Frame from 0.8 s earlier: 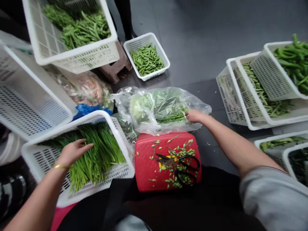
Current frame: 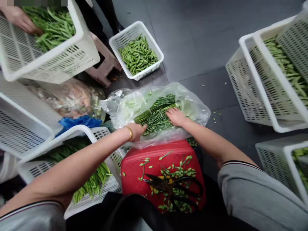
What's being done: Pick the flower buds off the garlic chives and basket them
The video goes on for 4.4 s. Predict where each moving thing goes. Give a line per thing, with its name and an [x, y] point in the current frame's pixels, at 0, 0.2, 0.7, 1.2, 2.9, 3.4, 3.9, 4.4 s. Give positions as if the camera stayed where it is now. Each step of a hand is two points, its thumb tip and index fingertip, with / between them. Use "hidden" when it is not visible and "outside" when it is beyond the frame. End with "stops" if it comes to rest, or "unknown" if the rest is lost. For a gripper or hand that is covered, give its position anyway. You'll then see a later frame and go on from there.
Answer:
large bunch of garlic chives: [156, 116] [156, 116] [156, 116] [156, 128] [161, 115] hidden hidden hidden
left hand: [137, 138]/[145, 126] [138, 145]/[147, 130] [140, 144]/[148, 133] [142, 145]/[148, 133] [173, 129]/[172, 127] [158, 126]/[163, 137] unknown
right hand: [170, 122]/[166, 116] [174, 129]/[171, 122] [175, 132]/[173, 121] [180, 128]/[178, 124] [172, 114]/[170, 111] [153, 160]/[155, 138] outside unknown

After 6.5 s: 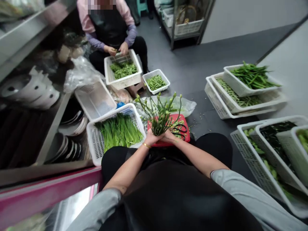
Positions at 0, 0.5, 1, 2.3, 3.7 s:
large bunch of garlic chives: [159, 123] [145, 112] [141, 109] [148, 115] [156, 115]
left hand: [164, 134]/[160, 130] [164, 127]/[159, 123] [155, 114]/[153, 113] [160, 126]/[156, 125] [164, 132]/[159, 126]
right hand: [157, 137]/[157, 135] [154, 133]/[154, 127] [157, 133]/[155, 120] [153, 136]/[152, 132] [153, 137]/[152, 133]

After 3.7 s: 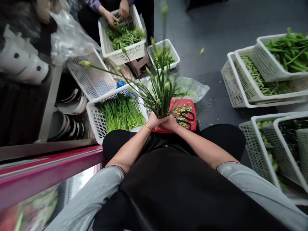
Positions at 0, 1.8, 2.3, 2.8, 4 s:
large bunch of garlic chives: [161, 99] [167, 100] [184, 97] [175, 95] [167, 104]
left hand: [169, 120]/[164, 113] [172, 132]/[171, 115] [149, 111]/[150, 99] [155, 119]/[154, 103] [168, 121]/[169, 112]
right hand: [155, 123]/[155, 120] [156, 112]/[160, 112] [165, 107]/[164, 107] [164, 101]/[169, 105] unknown

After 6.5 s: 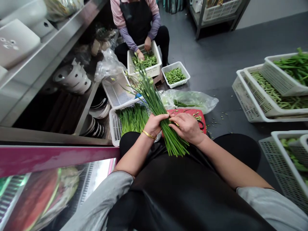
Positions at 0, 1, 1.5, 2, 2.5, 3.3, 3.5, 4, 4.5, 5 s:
large bunch of garlic chives: [159, 112] [168, 109] [167, 115] [170, 117] [168, 115] [168, 118] [157, 116] [170, 109] [163, 108] [170, 110]
small handful of budded garlic chives: hidden hidden hidden hidden outside hidden hidden [194, 98] [184, 105] [200, 100]
left hand: [170, 115]/[167, 113] [179, 126]/[173, 125] [176, 133]/[178, 125] [178, 134]/[172, 133] [173, 130]/[167, 131] [171, 136]/[167, 135] [164, 123]/[158, 126] [184, 113]/[182, 111] [179, 114]/[175, 111] [185, 125]/[178, 121]
right hand: [170, 123]/[168, 122] [172, 108]/[175, 106] [229, 62]/[223, 70] [208, 76]/[209, 85] unknown

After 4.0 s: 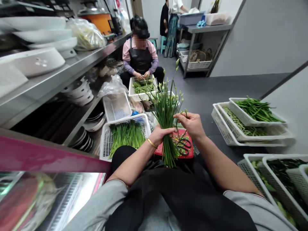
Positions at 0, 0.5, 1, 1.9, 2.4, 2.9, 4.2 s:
large bunch of garlic chives: [167, 125] [161, 124] [166, 127] [157, 131] [162, 136] [155, 134] [143, 126]
small handful of budded garlic chives: [183, 119] [176, 123] [187, 121] [206, 121] [197, 115] hidden [179, 143]
left hand: [176, 129]/[175, 128] [173, 129]/[170, 127] [177, 137]/[171, 136] [165, 143]/[163, 139] [168, 150]/[166, 146] [162, 144]/[161, 143] [149, 130]/[150, 131]
right hand: [175, 114]/[175, 120] [169, 117]/[172, 124] [180, 115]/[183, 116] [207, 105]/[202, 114] [197, 100]/[194, 106] unknown

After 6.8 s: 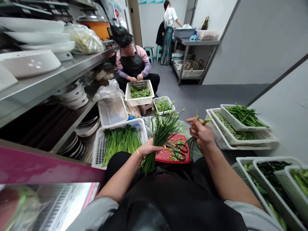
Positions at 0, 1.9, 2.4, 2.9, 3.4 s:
small handful of budded garlic chives: [196, 133] hidden [185, 116] [219, 102] [211, 111]
left hand: [165, 149]/[167, 144] [158, 154]/[156, 154] [161, 160]/[160, 159] [160, 158]/[158, 158] [160, 158]/[157, 158]

